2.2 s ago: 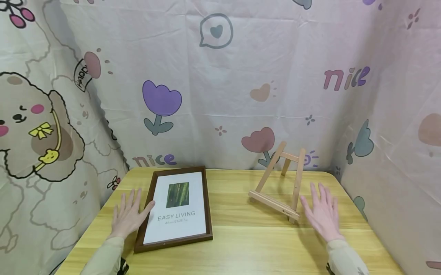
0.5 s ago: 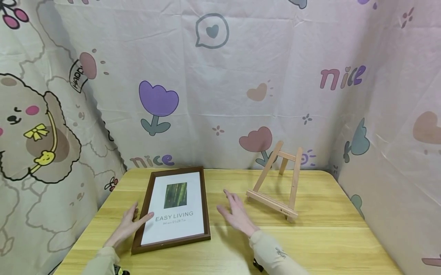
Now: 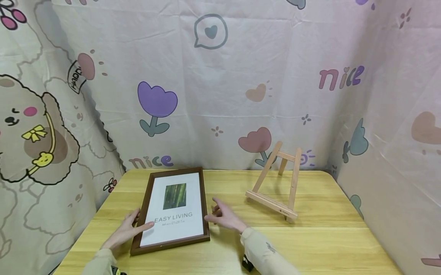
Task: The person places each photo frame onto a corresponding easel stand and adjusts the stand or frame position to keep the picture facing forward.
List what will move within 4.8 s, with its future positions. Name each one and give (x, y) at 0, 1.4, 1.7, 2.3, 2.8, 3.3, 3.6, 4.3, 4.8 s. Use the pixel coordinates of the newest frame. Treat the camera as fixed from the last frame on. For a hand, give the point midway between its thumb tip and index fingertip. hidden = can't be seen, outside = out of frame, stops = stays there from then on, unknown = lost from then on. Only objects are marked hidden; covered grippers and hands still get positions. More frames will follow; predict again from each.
brown wooden photo frame: (173, 208) (175, 207) (174, 208) (174, 208) (174, 205) (174, 203) (174, 202) (173, 200) (173, 196)
left hand: (139, 217) (138, 231) (137, 233) (138, 232) (138, 230) (137, 231) (135, 230) (135, 229) (137, 224)
right hand: (204, 210) (198, 228) (199, 231) (198, 228) (201, 222) (201, 220) (201, 220) stops

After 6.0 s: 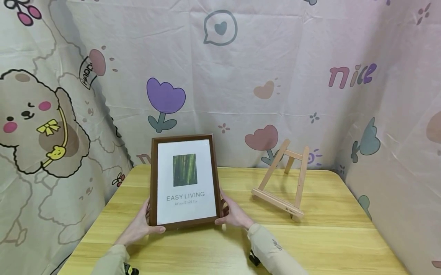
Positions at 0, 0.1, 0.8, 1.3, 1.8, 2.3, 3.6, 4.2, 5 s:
brown wooden photo frame: (185, 182) (185, 181) (192, 172) (199, 167) (208, 163) (216, 162) (245, 158) (259, 156) (275, 157)
left hand: (150, 213) (152, 212) (159, 204) (166, 198) (175, 193) (183, 189) (211, 182) (223, 178) (237, 177)
right hand: (213, 206) (213, 205) (220, 200) (227, 196) (235, 194) (243, 193) (271, 193) (283, 194) (299, 195)

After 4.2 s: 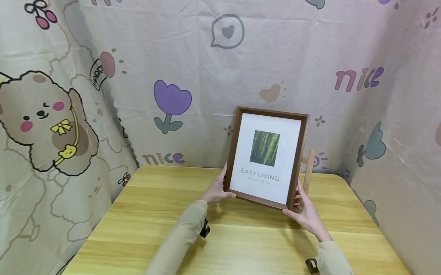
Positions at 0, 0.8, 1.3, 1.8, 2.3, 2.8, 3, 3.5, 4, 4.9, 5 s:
brown wooden photo frame: (264, 158) (280, 159) (287, 161) (293, 160) (295, 161) (297, 162) (298, 163) (298, 163) (298, 163) (292, 162) (292, 162)
small wooden easel: (300, 183) (300, 183) (300, 183) (300, 183) (300, 183) (300, 183) (300, 183) (300, 183) (281, 203) (278, 203) (277, 203)
left hand: (228, 180) (242, 178) (248, 179) (251, 177) (253, 175) (254, 177) (256, 177) (256, 178) (256, 181) (253, 182) (252, 183)
right hand: (288, 196) (303, 198) (311, 199) (314, 201) (315, 201) (315, 202) (316, 203) (316, 204) (314, 204) (311, 202) (310, 201)

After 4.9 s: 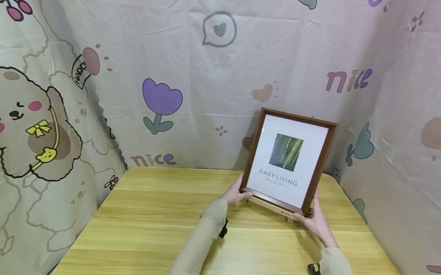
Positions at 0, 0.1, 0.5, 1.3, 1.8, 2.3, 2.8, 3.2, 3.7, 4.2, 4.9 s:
brown wooden photo frame: (285, 163) (285, 163) (282, 162) (275, 161) (271, 160) (266, 160) (261, 159) (258, 159) (252, 158) (247, 158) (243, 158)
small wooden easel: (273, 207) (272, 207) (271, 207) (266, 207) (263, 207) (259, 206) (255, 206) (253, 206) (248, 206) (244, 206) (240, 206)
left hand: (246, 184) (245, 184) (244, 185) (238, 183) (235, 184) (231, 185) (226, 185) (223, 187) (217, 188) (214, 187) (210, 189)
right hand: (304, 203) (303, 202) (301, 201) (296, 198) (292, 196) (288, 195) (284, 195) (281, 194) (276, 193) (272, 192) (267, 191)

